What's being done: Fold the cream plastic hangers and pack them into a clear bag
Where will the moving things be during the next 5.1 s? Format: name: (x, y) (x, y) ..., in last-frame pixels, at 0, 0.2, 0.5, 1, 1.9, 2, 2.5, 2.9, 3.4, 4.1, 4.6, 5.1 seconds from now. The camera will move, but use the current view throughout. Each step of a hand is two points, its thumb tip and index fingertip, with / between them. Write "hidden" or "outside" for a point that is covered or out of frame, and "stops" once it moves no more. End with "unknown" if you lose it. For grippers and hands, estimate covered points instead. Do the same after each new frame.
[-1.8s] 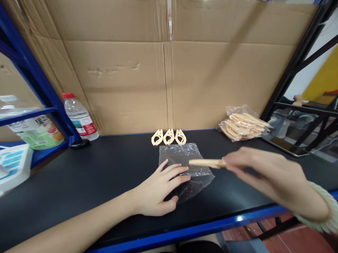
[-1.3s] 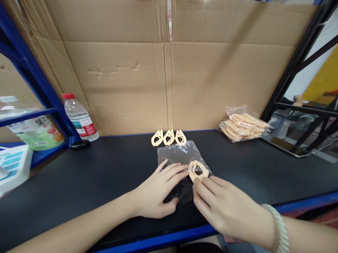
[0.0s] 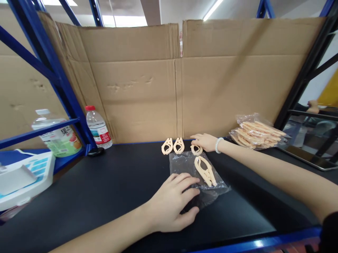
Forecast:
cream folded plastic hanger: (196, 148) (202, 147) (205, 148) (225, 151) (203, 165) (203, 168) (198, 164) stops
cream folded plastic hanger: (178, 145) (178, 145) (178, 145) (178, 145) (178, 145) (178, 145) (178, 145) (178, 145) (180, 146) (198, 141) (195, 151) (201, 147)
left hand: (196, 208)/(202, 193) (196, 205)/(197, 202) (190, 200)/(197, 200) (188, 196)/(200, 185) (183, 199)/(203, 179) (184, 199)/(204, 181) (184, 200)/(205, 183) (189, 196)/(202, 187) (181, 194)/(197, 196) (188, 210)/(194, 192) stops
right hand: (199, 146)/(190, 144) (210, 149)/(203, 146) (216, 150)/(209, 148) (247, 152)/(238, 147) (212, 181)/(204, 177) (213, 181)/(206, 179) (210, 175)/(206, 171) (199, 150)/(189, 151) (185, 146)/(179, 143) (204, 136)/(201, 138) (205, 154)/(192, 151) (213, 148)/(208, 146)

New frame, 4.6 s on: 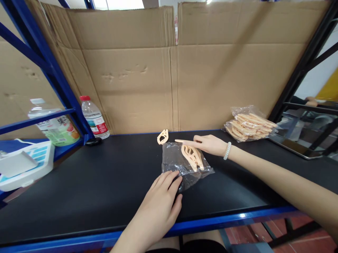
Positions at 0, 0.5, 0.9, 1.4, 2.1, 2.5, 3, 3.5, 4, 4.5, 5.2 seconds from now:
cream folded plastic hanger: (187, 142) (191, 137) (193, 168) (177, 158) (171, 156) (168, 154) (165, 154) stops
cream folded plastic hanger: (163, 137) (163, 137) (163, 137) (163, 137) (163, 137) (163, 137) (163, 137) (163, 137) (161, 137) (165, 138) (192, 169)
clear plastic bag: (186, 165) (186, 166) (186, 164) (184, 162) (182, 160) stops
left hand: (178, 194)/(184, 178) (177, 194)/(182, 180) (176, 194)/(182, 174) (176, 194)/(182, 168) (176, 194)/(180, 170) (175, 194)/(180, 170) (175, 194)/(180, 170) (175, 195)/(180, 170) (173, 195)/(177, 171) (173, 195)/(177, 172) (175, 194)/(177, 165)
right hand: (197, 145)/(185, 143) (203, 138)/(198, 137) (226, 186)/(213, 183) (183, 177)/(182, 177) (185, 181)/(179, 178) (180, 186)/(173, 176) (179, 184)/(174, 168) (178, 185)/(173, 171) (174, 135)/(163, 134) (173, 136)/(169, 136) (218, 190)/(205, 179)

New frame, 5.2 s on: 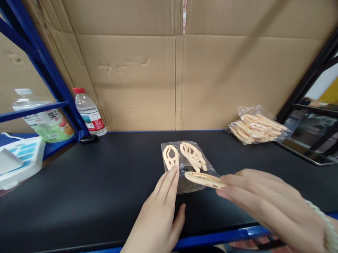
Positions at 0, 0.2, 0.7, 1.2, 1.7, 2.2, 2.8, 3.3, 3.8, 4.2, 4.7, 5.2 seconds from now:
cream folded plastic hanger: (195, 155) (195, 155) (195, 155) (195, 155) (198, 158) (204, 169) (203, 179) (199, 176) (193, 171) (170, 167) hidden hidden
cream folded plastic hanger: (191, 156) (191, 156) (191, 156) (191, 156) (193, 159) (197, 170) (196, 180) (191, 177) (187, 173) (166, 169) (154, 169) (144, 168)
cream folded plastic hanger: (171, 157) (171, 157) (171, 157) (171, 157) (171, 161) (173, 174) (171, 190) (171, 191) (172, 195) (172, 195) hidden hidden
cream folded plastic hanger: (205, 181) (194, 174) (174, 158) (173, 156) (174, 158) (174, 170) (173, 184) (174, 185) (173, 187) (172, 186) (164, 165) (161, 160)
clear plastic bag: (186, 165) (186, 166) (184, 163) (184, 166) (186, 163) (187, 173) (186, 185) (184, 186) (180, 185) (173, 180) (159, 165) (151, 167)
left hand: (179, 202)/(183, 171) (179, 202)/(183, 170) (177, 202)/(180, 169) (177, 202)/(180, 169) (167, 187)/(172, 176) (162, 193)/(166, 190) (163, 209)/(168, 214) (167, 220)/(171, 224) (174, 232)/(179, 234) (207, 228)/(203, 211) (162, 193)/(167, 186) (151, 171)/(138, 150)
right hand: (237, 207)/(220, 192) (214, 198)/(202, 194) (181, 180)/(178, 175) (192, 180)/(184, 175) (222, 178)/(214, 169) (220, 177)/(220, 184) (217, 182)/(214, 181) (215, 182)/(214, 192) (215, 180)/(210, 183) (176, 160)/(184, 163) (132, 157)/(130, 156) (160, 173)/(153, 151)

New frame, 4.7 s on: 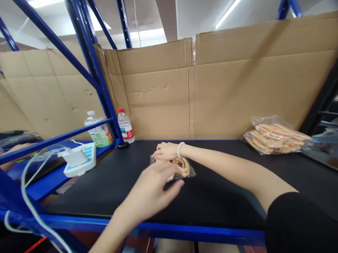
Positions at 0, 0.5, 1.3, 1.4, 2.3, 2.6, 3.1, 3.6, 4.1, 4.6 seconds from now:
cream folded plastic hanger: (173, 168) (165, 168) (148, 153) (145, 151) (140, 143) stops
cream folded plastic hanger: (181, 167) (178, 162) (160, 153) (156, 151) (152, 143) stops
clear plastic bag: (176, 167) (170, 167) (154, 153) (151, 151) (145, 144) stops
clear packet of cream hangers: (279, 131) (279, 131) (279, 131) (279, 131) (279, 131) (279, 131) (275, 128) (276, 124) (215, 132) (187, 153)
left hand: (180, 180)/(183, 177) (170, 169)/(160, 153) (153, 163)/(151, 146) (149, 159)/(148, 143) (193, 153)/(199, 142) (250, 142)/(249, 142) (270, 123)/(267, 126) (268, 120)/(266, 123) (209, 130)/(208, 132) (181, 152)/(180, 152)
right hand: (156, 158)/(153, 158) (177, 171)/(171, 154) (159, 168)/(159, 148) (154, 164)/(155, 146) (198, 179)/(193, 162) (282, 133)/(275, 130) (286, 128)/(288, 129) (277, 121)/(278, 123) (216, 134)/(215, 135) (191, 157)/(195, 161)

